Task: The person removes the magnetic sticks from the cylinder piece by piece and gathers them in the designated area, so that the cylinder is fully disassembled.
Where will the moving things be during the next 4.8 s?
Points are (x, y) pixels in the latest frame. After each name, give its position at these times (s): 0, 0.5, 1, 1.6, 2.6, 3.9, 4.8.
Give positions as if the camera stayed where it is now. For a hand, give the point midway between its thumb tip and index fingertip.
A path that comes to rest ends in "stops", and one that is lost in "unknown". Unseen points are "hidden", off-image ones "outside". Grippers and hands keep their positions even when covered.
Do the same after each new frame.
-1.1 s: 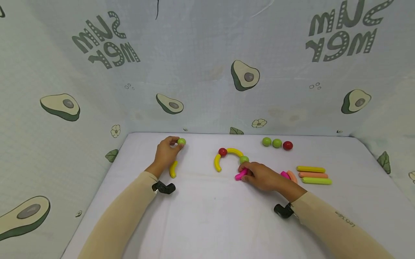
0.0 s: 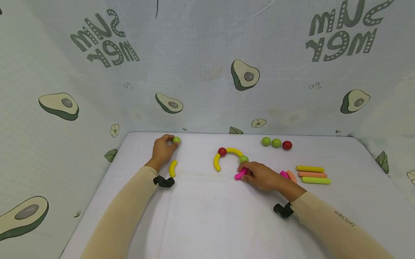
yellow curved stick: (216, 163) (216, 163) (216, 163) (216, 163) (216, 162) (216, 163) (208, 166)
left hand: (182, 140) (181, 139) (192, 140) (220, 163) (227, 163) (227, 165) (219, 168)
right hand: (248, 177) (248, 177) (248, 176) (247, 177) (241, 154) (230, 152) (242, 156)

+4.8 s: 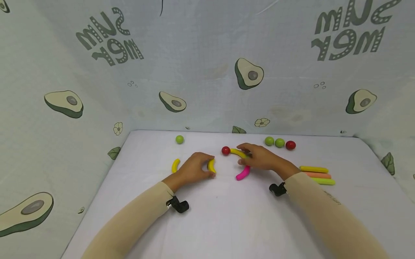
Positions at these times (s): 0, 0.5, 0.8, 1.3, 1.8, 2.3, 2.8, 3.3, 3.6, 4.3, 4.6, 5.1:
yellow curved stick: (211, 165) (200, 160) (190, 160) (176, 160) (171, 162) (168, 167) stops
pink curved stick: (244, 174) (244, 174) (244, 174) (244, 174) (244, 174) (243, 174) (240, 174) (233, 178) (227, 176) (223, 171) stops
green ball: hidden (247, 161) (247, 161) (247, 161) (247, 161) (246, 161) (245, 161) (243, 166) (239, 168) (236, 170) stops
red ball: (226, 150) (225, 151) (225, 151) (225, 151) (225, 151) (226, 150) (225, 149) (228, 150) (231, 149) (240, 151) stops
yellow curved stick: (239, 153) (238, 153) (238, 153) (238, 153) (238, 153) (237, 152) (237, 152) (239, 155) (239, 156) (242, 161) (241, 167) (241, 167)
left hand: (222, 167) (210, 162) (200, 162) (186, 162) (179, 163) (177, 169) (178, 169) (179, 158) (192, 160) (220, 178) (229, 175) (232, 175)
right hand: (245, 156) (248, 163) (249, 164) (249, 165) (249, 165) (249, 165) (247, 166) (252, 166) (249, 168) (245, 172) stops

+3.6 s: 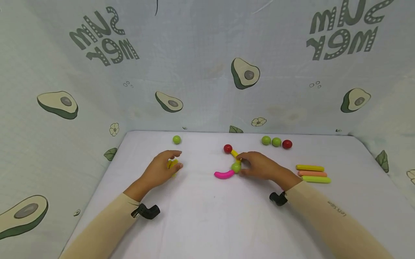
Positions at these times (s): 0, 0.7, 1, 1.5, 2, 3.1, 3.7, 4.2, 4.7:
pink curved stick: (224, 176) (220, 170) (220, 170) (219, 169) (216, 170) (201, 169) (181, 165) (172, 163) (162, 164)
red ball: (228, 149) (237, 150) stops
yellow curved stick: (236, 155) (239, 160) (238, 166) (238, 166) (239, 166) (241, 162) stops
left hand: (189, 160) (218, 177) (226, 174) (229, 174) (227, 177) (211, 171) (192, 167) (181, 165) (171, 165)

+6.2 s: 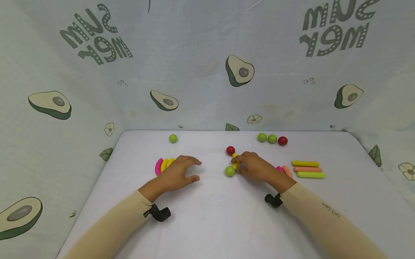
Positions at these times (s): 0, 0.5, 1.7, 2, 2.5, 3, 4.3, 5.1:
green ball: (230, 171) (230, 172) (227, 172) (218, 167) (200, 153) (185, 145) (163, 139) (162, 139)
left hand: (207, 172) (234, 173) (236, 174) (227, 169) (207, 156) (193, 147) (170, 139) (169, 139)

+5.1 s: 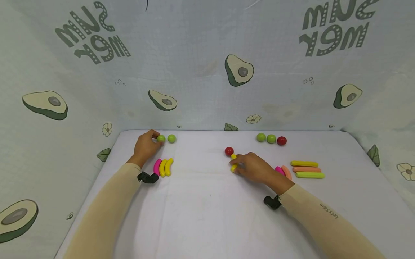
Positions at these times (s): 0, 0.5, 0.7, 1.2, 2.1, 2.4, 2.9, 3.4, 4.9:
red ball: (229, 151) (229, 151) (229, 151) (229, 151) (229, 151) (229, 151) (228, 151) (228, 151) (193, 139)
left hand: (167, 139) (166, 138) (169, 134) (201, 141) (231, 152) (235, 152) (236, 153) (236, 153) (202, 138)

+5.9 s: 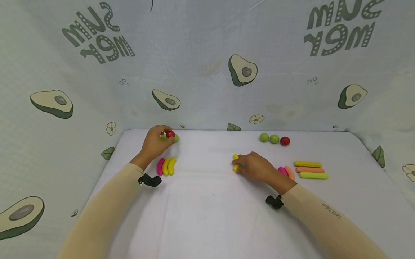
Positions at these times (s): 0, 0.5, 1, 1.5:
red ball: (170, 135) (158, 134) (154, 138) (154, 138)
left hand: (179, 135) (166, 134) (160, 138) (160, 138)

